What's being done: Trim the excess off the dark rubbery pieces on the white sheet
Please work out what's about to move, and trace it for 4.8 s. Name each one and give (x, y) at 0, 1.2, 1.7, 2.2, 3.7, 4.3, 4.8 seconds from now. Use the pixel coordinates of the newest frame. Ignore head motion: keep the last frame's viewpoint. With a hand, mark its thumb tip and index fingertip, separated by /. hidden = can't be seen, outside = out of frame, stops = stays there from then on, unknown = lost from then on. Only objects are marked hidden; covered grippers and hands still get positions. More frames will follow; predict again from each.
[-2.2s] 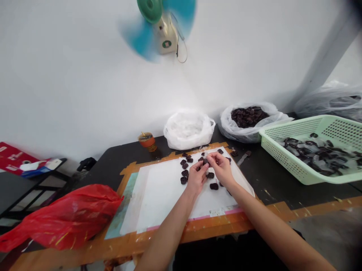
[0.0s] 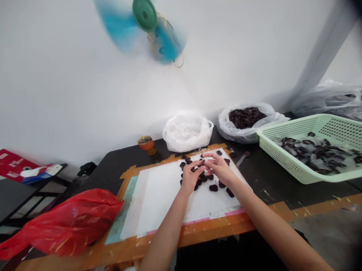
left hand: (206, 167)/(204, 162) (204, 159)/(197, 162) (202, 164)/(200, 167) (189, 161)/(190, 165) outside unknown
right hand: (206, 162)/(204, 159) (201, 161)/(202, 160) (204, 165)/(203, 165) (206, 167)/(205, 163) (264, 249)/(267, 253) (282, 235)/(281, 231) (296, 243)/(291, 237)

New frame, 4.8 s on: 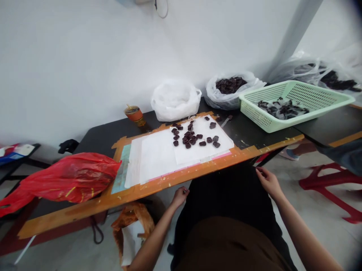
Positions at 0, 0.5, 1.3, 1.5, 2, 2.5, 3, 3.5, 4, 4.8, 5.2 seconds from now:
left hand: (192, 191)/(189, 194) (197, 180)/(200, 178) (192, 121)/(189, 122) (191, 117)/(189, 120) (195, 118)/(194, 120) (192, 121)/(191, 119) stops
right hand: (256, 171)/(254, 170) (244, 152)/(242, 152) (202, 122)/(201, 124) (200, 117)/(198, 118) (204, 106)/(200, 110) (199, 116)/(198, 104) (195, 116)/(195, 121) (195, 117)/(197, 122) (194, 118)/(196, 123) (195, 119)/(196, 125) (195, 121)/(197, 124)

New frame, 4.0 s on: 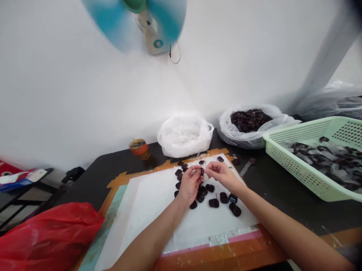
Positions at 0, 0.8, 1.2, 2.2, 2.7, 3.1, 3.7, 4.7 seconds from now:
right hand: (205, 170)/(208, 175) (206, 168)/(208, 175) (206, 170)/(209, 174) (207, 172)/(209, 175) (205, 173)/(205, 174) (207, 172)/(201, 169) (206, 170)/(203, 170) (209, 166)/(211, 172)

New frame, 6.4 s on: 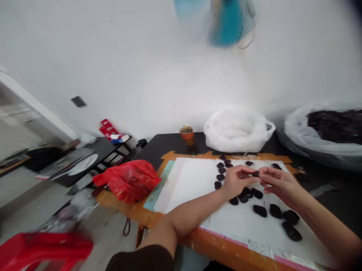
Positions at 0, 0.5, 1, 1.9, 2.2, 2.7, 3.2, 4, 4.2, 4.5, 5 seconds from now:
dark rubbery piece: (256, 174) (257, 176) (257, 175) (257, 171) (259, 173) (262, 172) (263, 172) (284, 186) stops
small bunch of dark rubbery pieces: hidden hidden hidden hidden hidden hidden hidden (247, 168) (243, 168) (238, 164) (245, 171)
translucent plastic strip: (321, 190) (321, 190) (321, 190) (321, 190) (321, 190) (321, 190) (321, 190) (321, 190) (321, 186) (310, 177) (282, 157)
left hand: (263, 182)/(256, 174) (257, 177)/(257, 173) (256, 175)/(256, 172) (252, 166)/(251, 172) (253, 167)/(251, 174) (254, 168)/(251, 176) (253, 166)/(249, 172) (253, 180)/(256, 170) (245, 177)/(252, 172) (246, 167)/(245, 162) (251, 163)/(250, 162)

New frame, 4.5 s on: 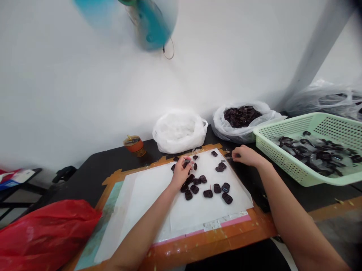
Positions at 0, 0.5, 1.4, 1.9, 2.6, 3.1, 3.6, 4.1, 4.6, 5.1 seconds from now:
small bunch of dark rubbery pieces: (186, 163) (191, 168) (190, 170) (189, 170) (191, 171) (191, 168) stops
translucent plastic strip: (231, 157) (210, 149) (199, 160) hidden hidden hidden hidden hidden hidden hidden
left hand: (192, 164)/(191, 160) (193, 160)/(193, 159) (198, 164)/(195, 167) (191, 164)/(192, 161) (193, 161)/(194, 161) (194, 161)/(195, 160) (193, 159)/(193, 161) (192, 159)/(193, 162) (192, 159)/(193, 160) (195, 161)/(196, 163)
right hand: (235, 159)/(235, 161) (212, 150)/(207, 156) (201, 166)/(201, 160) (206, 159)/(202, 160) (205, 160)/(205, 159) (205, 159)/(203, 158) (206, 158)/(201, 154) (204, 162)/(201, 160) (203, 162)/(202, 162) (200, 166)/(202, 168)

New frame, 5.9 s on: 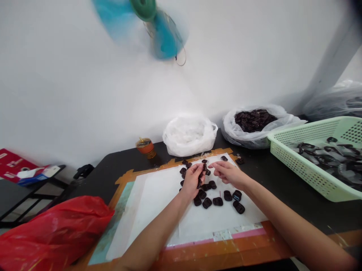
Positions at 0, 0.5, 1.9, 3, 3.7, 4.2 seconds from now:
right hand: (212, 164)/(212, 169) (212, 168)/(209, 170) stops

